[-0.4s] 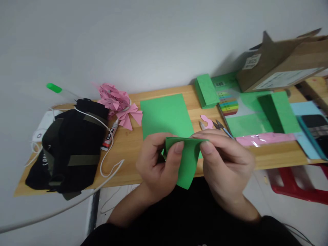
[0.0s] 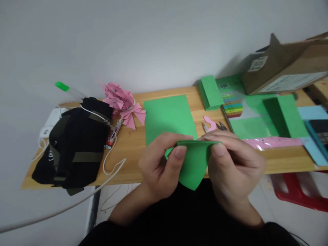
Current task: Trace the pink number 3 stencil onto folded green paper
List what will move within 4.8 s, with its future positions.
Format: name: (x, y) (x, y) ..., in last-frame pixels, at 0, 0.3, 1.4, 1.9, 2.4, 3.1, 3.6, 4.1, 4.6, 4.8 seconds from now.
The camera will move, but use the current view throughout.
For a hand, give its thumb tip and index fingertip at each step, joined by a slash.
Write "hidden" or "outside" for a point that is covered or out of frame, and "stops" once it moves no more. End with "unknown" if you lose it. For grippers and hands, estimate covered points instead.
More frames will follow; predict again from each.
folded green paper strip: (195, 160) (194, 159) (195, 158) (196, 159) (200, 157) (194, 149) (195, 164) (189, 172) (195, 159) (184, 166)
left hand: (182, 147)/(194, 140) (181, 144)/(196, 139) (182, 142)/(194, 138) (185, 146)/(195, 144) (196, 146)/(199, 149) (204, 153)/(194, 156) (211, 153)/(201, 163) (217, 158)/(209, 165) (198, 167)/(190, 159) (182, 169)/(176, 163)
right hand: (209, 145)/(208, 141) (210, 145)/(208, 141) (210, 145)/(208, 141) (212, 151)/(204, 146) (217, 148)/(209, 143) (213, 159)/(217, 161) (218, 163)/(224, 167) (215, 166)/(218, 170) (218, 167)/(224, 170) (207, 171)/(210, 179)

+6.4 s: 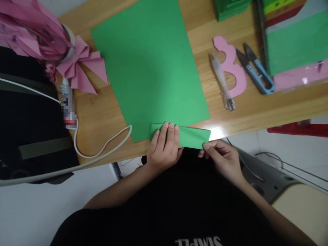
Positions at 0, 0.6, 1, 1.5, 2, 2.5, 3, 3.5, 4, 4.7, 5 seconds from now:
folded green paper strip: (181, 136) (182, 136) (178, 136) (181, 137) (180, 137) (186, 129) (187, 101) (166, 96) (170, 93) stops
pink number 3 stencil: (231, 66) (231, 66) (231, 66) (231, 66) (231, 66) (231, 66) (231, 66) (231, 66) (231, 66) (230, 98) (234, 123)
translucent white pen: (222, 81) (222, 81) (222, 81) (222, 81) (222, 81) (222, 81) (222, 81) (222, 81) (222, 76) (242, 83) (282, 117)
left hand: (184, 148)/(181, 127) (191, 138)/(205, 127) (201, 143)/(210, 129) (170, 153)/(159, 123) (171, 156)/(137, 117) (192, 120)/(177, 137) (178, 108)/(158, 126) (175, 119)/(168, 126) (168, 121)/(170, 127) (207, 116)/(209, 115) (226, 150)/(225, 132)
right hand: (202, 145)/(203, 151) (200, 145)/(202, 151) (202, 145)/(204, 153) (200, 145)/(202, 150) (203, 148)/(204, 154) (218, 115)/(219, 122) unknown

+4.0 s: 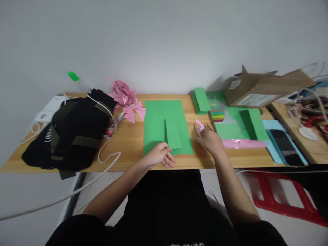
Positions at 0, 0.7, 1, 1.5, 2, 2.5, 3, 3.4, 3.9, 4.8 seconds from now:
pink number 3 stencil: (200, 127) (202, 136) (207, 149) (213, 144) (168, 114) (169, 109) (169, 112) (169, 108) (165, 115) (162, 112)
translucent white pen: (199, 133) (207, 137) (225, 157) (224, 157) (180, 128) (180, 132) (176, 135) (180, 131) stops
left hand: (170, 149)/(171, 151) (192, 149)/(193, 149) (204, 178)/(202, 164) (192, 157)/(194, 151) (171, 139)/(168, 124) (170, 138)/(169, 123) (169, 141)/(169, 124) (171, 144)/(169, 121) (164, 129)/(166, 126) (164, 130)/(167, 126)
right hand: (199, 138)/(200, 136) (201, 145)/(209, 147) (216, 159)/(221, 170) (216, 159)/(218, 166) (177, 133)/(185, 141) (182, 136)/(180, 138) (180, 138)/(177, 140) (183, 135)/(179, 138) (179, 137)/(186, 144) (179, 137)/(186, 144)

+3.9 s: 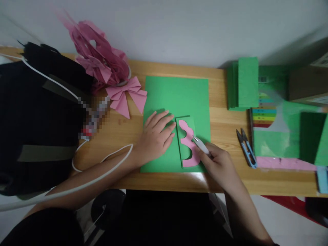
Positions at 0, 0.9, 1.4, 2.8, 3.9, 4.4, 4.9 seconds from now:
translucent white pen: (202, 147) (199, 147) (199, 147) (200, 146) (193, 148) (209, 139) (241, 121)
left hand: (173, 133)/(177, 127) (174, 134)/(178, 126) (173, 133)/(178, 126) (181, 140)/(178, 125) (178, 140)/(178, 126) (181, 139)/(177, 126) (183, 139)/(184, 134)
right hand: (196, 149)/(205, 162) (194, 148)/(204, 161) (194, 148)/(204, 161) (192, 147)/(206, 162) (185, 161)/(187, 143) (205, 146)/(206, 126) (222, 100)/(217, 112)

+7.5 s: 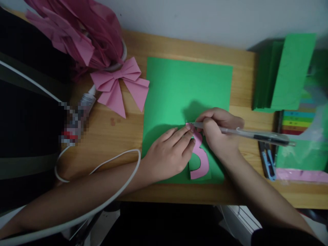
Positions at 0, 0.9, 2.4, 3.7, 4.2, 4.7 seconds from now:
translucent white pen: (242, 134) (242, 145) (246, 152) (251, 153) (254, 155) (254, 157)
right hand: (204, 119)/(197, 125) (207, 123)/(200, 128) (211, 127)/(205, 134) (215, 131)/(207, 137) (218, 132)/(209, 139) (217, 133)/(209, 139)

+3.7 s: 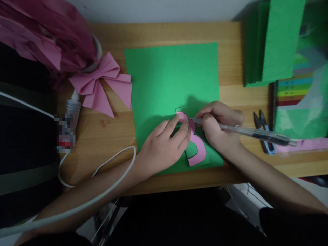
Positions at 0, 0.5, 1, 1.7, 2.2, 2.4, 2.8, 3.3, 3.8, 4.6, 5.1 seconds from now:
translucent white pen: (243, 131) (246, 132) (247, 134) (249, 140) (250, 142) (250, 143) (250, 145) (251, 149) (251, 153) (273, 166) (230, 178)
right hand: (206, 115)/(198, 123) (209, 116)/(201, 124) (208, 117)/(201, 124) (214, 120)/(204, 127) (213, 122)/(205, 129) (213, 123)/(205, 129) (214, 125)/(205, 132) (214, 128)/(205, 135) (214, 131)/(205, 138) (241, 139)/(215, 133) (203, 158)/(202, 145)

